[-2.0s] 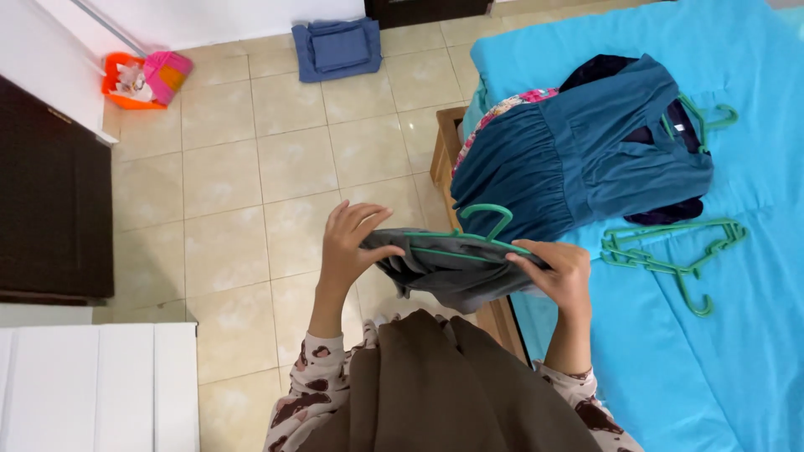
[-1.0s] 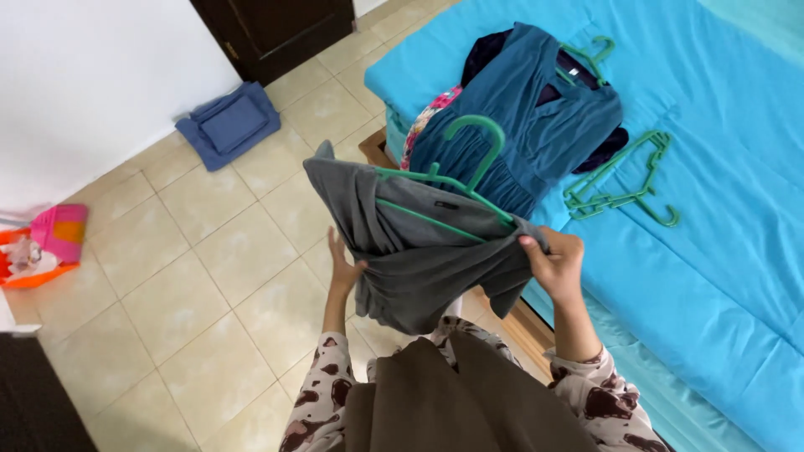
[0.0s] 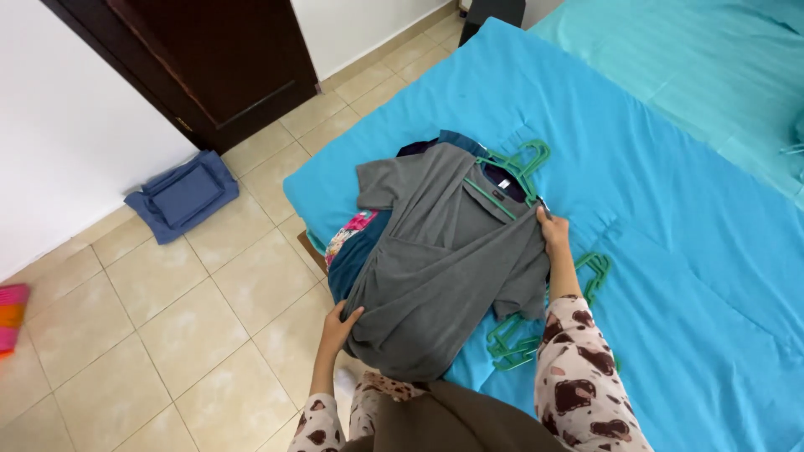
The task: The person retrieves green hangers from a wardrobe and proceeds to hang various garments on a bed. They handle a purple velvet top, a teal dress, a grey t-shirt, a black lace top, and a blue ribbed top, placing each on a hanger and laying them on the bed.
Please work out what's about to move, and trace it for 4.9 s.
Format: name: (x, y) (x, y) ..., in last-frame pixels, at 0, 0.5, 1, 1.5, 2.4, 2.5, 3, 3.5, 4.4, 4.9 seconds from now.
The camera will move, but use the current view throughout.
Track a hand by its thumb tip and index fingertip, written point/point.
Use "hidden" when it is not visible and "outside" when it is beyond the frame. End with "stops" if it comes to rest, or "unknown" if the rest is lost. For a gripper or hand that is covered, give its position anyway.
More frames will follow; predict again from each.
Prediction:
grey t-shirt: (442, 261) (457, 251) (436, 263) (427, 255) (418, 249) stops
green hanger: (515, 173) (539, 161) (512, 174) (501, 173) stops
left hand: (363, 309)/(358, 304) (359, 294)/(356, 289) (344, 298)/(332, 293) (347, 296)/(331, 292) (373, 290)/(359, 256) (374, 291)/(361, 257) (487, 389)/(489, 354) outside outside outside
right hand: (538, 207)/(539, 215) (567, 196)/(572, 197) (533, 206)/(551, 211) (421, 294)/(443, 271) (406, 365)/(426, 347) (429, 392)/(451, 377) outside outside outside outside

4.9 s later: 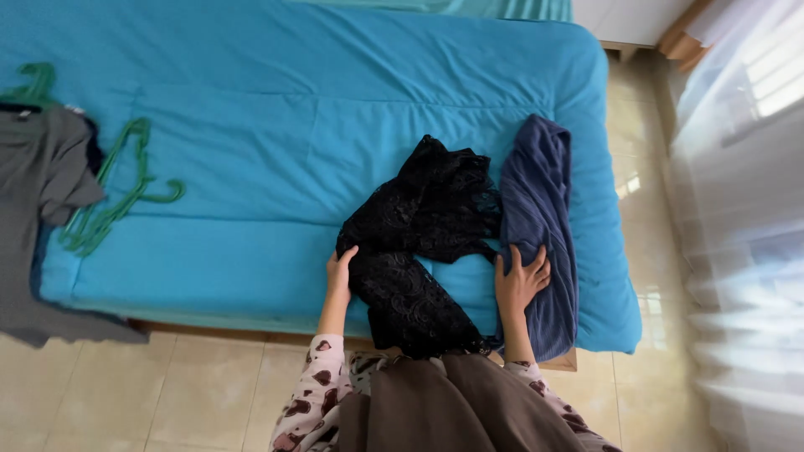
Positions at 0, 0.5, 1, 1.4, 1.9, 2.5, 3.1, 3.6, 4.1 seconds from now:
black lace top: (415, 245) (368, 249) (324, 235) (295, 244) (261, 255) (236, 359) outside outside outside
left hand: (355, 247)/(355, 240) (278, 276)/(288, 266) (278, 238)/(268, 218) (280, 242)/(285, 227) (174, 252)/(188, 241) (131, 359)/(139, 344) outside/(68, 438) outside outside
right hand: (498, 255)/(511, 244) (492, 254)/(501, 241) (376, 239)/(388, 225) (316, 250)/(314, 238) (350, 253)/(351, 229) (402, 336)/(384, 312) (390, 396)/(373, 365) outside/(229, 439) outside

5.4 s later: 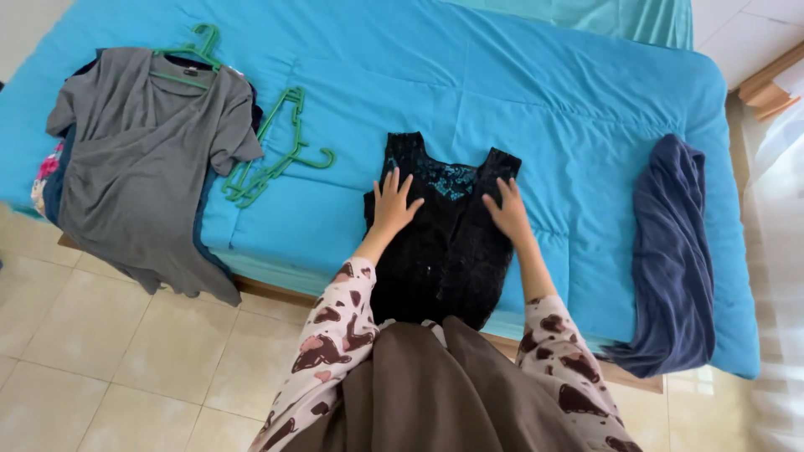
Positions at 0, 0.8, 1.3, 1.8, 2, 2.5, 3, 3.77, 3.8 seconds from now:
black lace top: (442, 239) (430, 223) (430, 223) (430, 223) (430, 223) (441, 226) (440, 208) stops
green hanger: (276, 148) (279, 159) (386, 145) (443, 179) (479, 186) (482, 204) (459, 185) (468, 165) (467, 163)
left hand: (421, 199)/(410, 173) (279, 184)/(273, 178) (384, 190)/(383, 187) (457, 213)/(456, 206) (427, 197)/(423, 194) (408, 165)/(404, 157) (421, 180)/(417, 172) (419, 173)/(413, 169) (417, 171)/(412, 167)
right hand: (485, 196)/(500, 177) (470, 215)/(482, 198) (461, 221)/(476, 200) (467, 240)/(464, 227) (501, 239)/(492, 229) (523, 245)/(512, 242) (501, 213)/(490, 215) (539, 207)/(526, 206) (529, 205)/(523, 204)

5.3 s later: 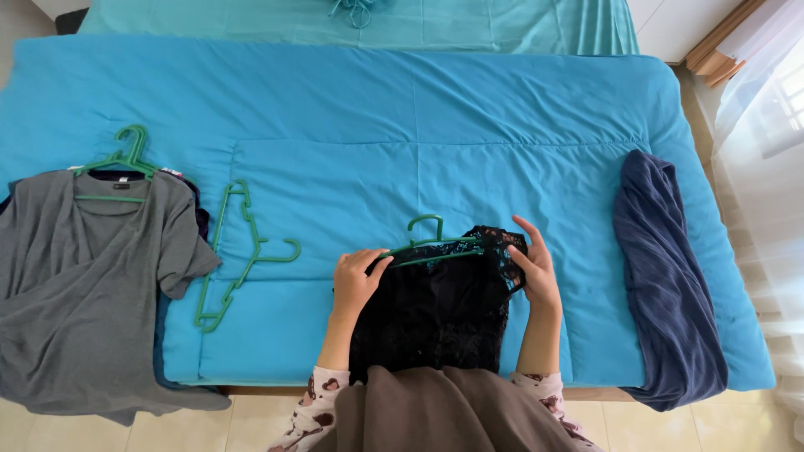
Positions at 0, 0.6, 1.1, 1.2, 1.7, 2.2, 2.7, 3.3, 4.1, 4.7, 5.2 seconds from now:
black lace top: (433, 305) (433, 309) (434, 316) (433, 315) (438, 326) (437, 335) (419, 369) outside (65, 444) (141, 294) (161, 282)
green hanger: (433, 247) (436, 250) (436, 254) (439, 255) (445, 271) (466, 287) (430, 308) (222, 437) (9, 319) (126, 155) (159, 166)
left hand: (390, 257)/(385, 252) (393, 260)/(388, 255) (392, 261)/(386, 257) (394, 263)/(388, 258) (401, 273)/(395, 268) (397, 298)/(380, 272) (353, 352)/(341, 330) outside outside (61, 381)/(62, 375) (63, 358)/(14, 351)
right hand: (509, 248)/(514, 218) (505, 258)/(514, 231) (495, 273)/(504, 238) (491, 275)/(500, 237) (505, 276)/(516, 247) (518, 293)/(534, 286) (479, 306)/(487, 292) outside/(246, 441) (83, 343)/(103, 336) (151, 162)/(177, 156) (185, 186)/(197, 163)

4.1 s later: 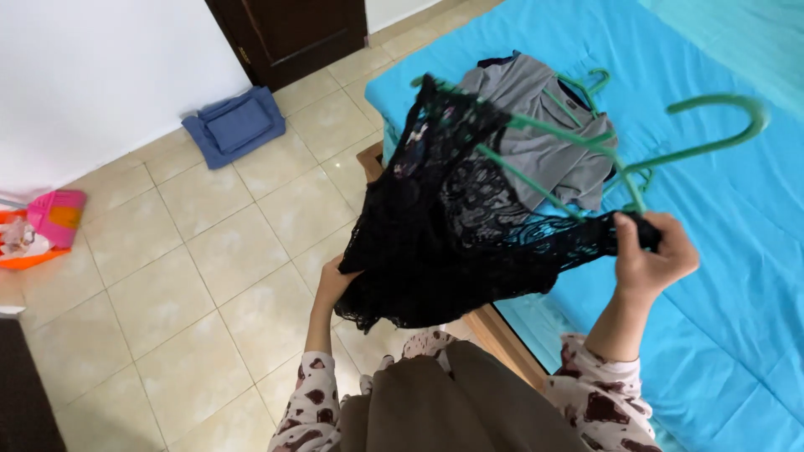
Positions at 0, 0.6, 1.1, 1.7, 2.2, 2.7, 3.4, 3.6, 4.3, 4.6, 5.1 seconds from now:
black lace top: (446, 239) (496, 188) (505, 190) (502, 182) stops
green hanger: (578, 157) (589, 101) (586, 123) stops
left hand: (363, 267)/(359, 255) (432, 195)/(426, 190) (446, 184)/(430, 154) (489, 188)/(494, 162) (531, 236)/(539, 211) outside outside outside outside outside outside
right hand: (624, 214)/(638, 222) (610, 120)/(624, 130) (592, 150)/(621, 144) (504, 183)/(533, 174) (598, 381)/(620, 381) outside outside outside outside outside outside

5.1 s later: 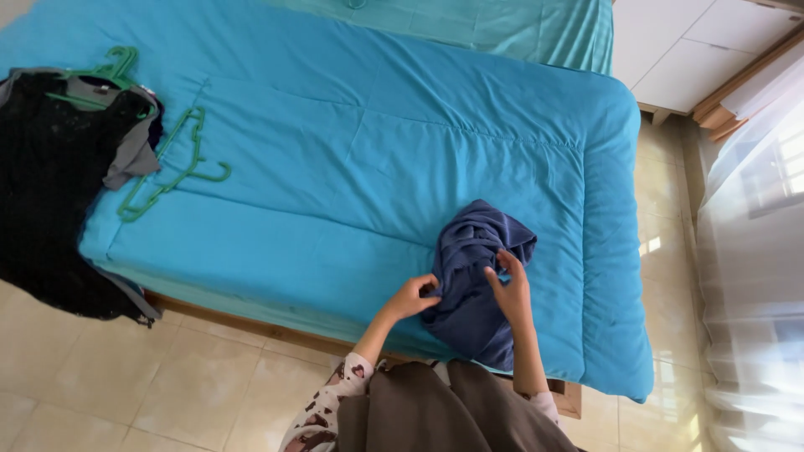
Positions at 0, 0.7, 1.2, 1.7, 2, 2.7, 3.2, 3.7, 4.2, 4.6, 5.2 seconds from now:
blue ribbed top: (477, 279) (394, 277) (379, 279) (341, 240) (336, 238) (344, 239) (336, 226) (325, 221) (317, 225) (322, 230) (324, 238)
left hand: (441, 299)/(437, 289) (257, 199)/(247, 187) (362, 254)/(368, 245) (300, 191)/(291, 178) (345, 238)/(348, 203) (330, 215)/(322, 188) (305, 189)/(300, 172) (344, 240)/(354, 214) (200, 182)/(226, 177) (146, 166)/(161, 160) (186, 183)/(202, 177)
right hand: (490, 265)/(501, 252) (554, 294)/(554, 292) (429, 279)/(451, 267) (419, 291)/(448, 271) (372, 262)/(385, 229) (391, 255)/(406, 241) (424, 237)/(423, 225) (392, 232)/(395, 217) (381, 234)/(385, 220) (410, 245)/(408, 239) (424, 271)/(430, 270)

